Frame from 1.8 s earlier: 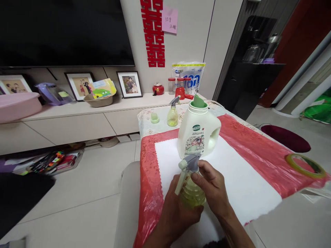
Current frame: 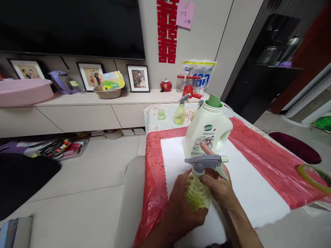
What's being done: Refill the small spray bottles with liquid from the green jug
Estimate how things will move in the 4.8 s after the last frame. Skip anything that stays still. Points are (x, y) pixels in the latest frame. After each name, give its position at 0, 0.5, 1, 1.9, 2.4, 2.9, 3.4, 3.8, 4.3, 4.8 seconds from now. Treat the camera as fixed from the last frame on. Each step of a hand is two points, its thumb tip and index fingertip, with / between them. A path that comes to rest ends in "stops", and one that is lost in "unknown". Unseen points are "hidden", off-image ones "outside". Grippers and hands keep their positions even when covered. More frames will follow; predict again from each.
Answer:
ribbed yellow-green spray bottle: (198, 192) (197, 192) (198, 193) (200, 196) (211, 212) (208, 210) (198, 186) (199, 176) (200, 175) (197, 171)
grey trigger spray head with tube: (204, 162) (203, 161) (204, 160) (281, 112) (195, 156) (175, 165) (164, 162) stops
pale green detergent jug: (207, 131) (207, 131) (207, 131) (207, 131) (207, 131) (207, 131) (207, 131) (207, 132) (213, 131) (230, 142)
right hand: (201, 175)/(201, 146) (201, 176)/(201, 145) (203, 172)/(200, 144) (263, 125)/(263, 111) (198, 158)/(194, 152) (185, 166)/(186, 166) (245, 135)/(248, 128) (223, 134)/(221, 127) (230, 131)/(231, 126) unknown

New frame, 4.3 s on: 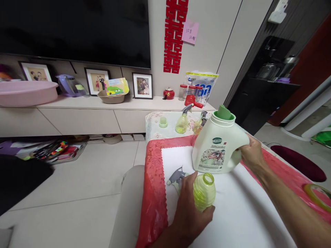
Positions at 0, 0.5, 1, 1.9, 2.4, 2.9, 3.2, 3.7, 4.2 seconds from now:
ribbed yellow-green spray bottle: (204, 192) (200, 186) (192, 182) (194, 182) stops
pale green detergent jug: (218, 145) (235, 158) (273, 185) (268, 184) (266, 184) (267, 181) (267, 181) (266, 181) (265, 183)
left hand: (205, 208)/(197, 174) (203, 200)/(192, 171) (193, 191)/(183, 167) (195, 192)/(185, 167) stops

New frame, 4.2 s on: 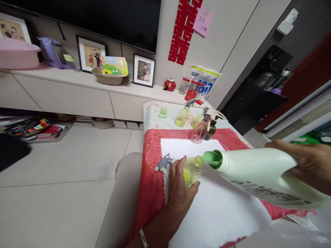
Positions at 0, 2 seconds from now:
pale green detergent jug: (262, 175) (265, 185)
right hand: (288, 166)/(264, 152) (287, 180)/(274, 169)

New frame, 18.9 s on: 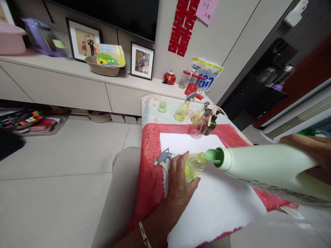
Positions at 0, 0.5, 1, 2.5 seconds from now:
pale green detergent jug: hidden hidden (264, 173) (232, 143)
left hand: (193, 177)/(188, 153) (193, 177)/(188, 153) (193, 175)/(181, 151) (195, 180)/(181, 154)

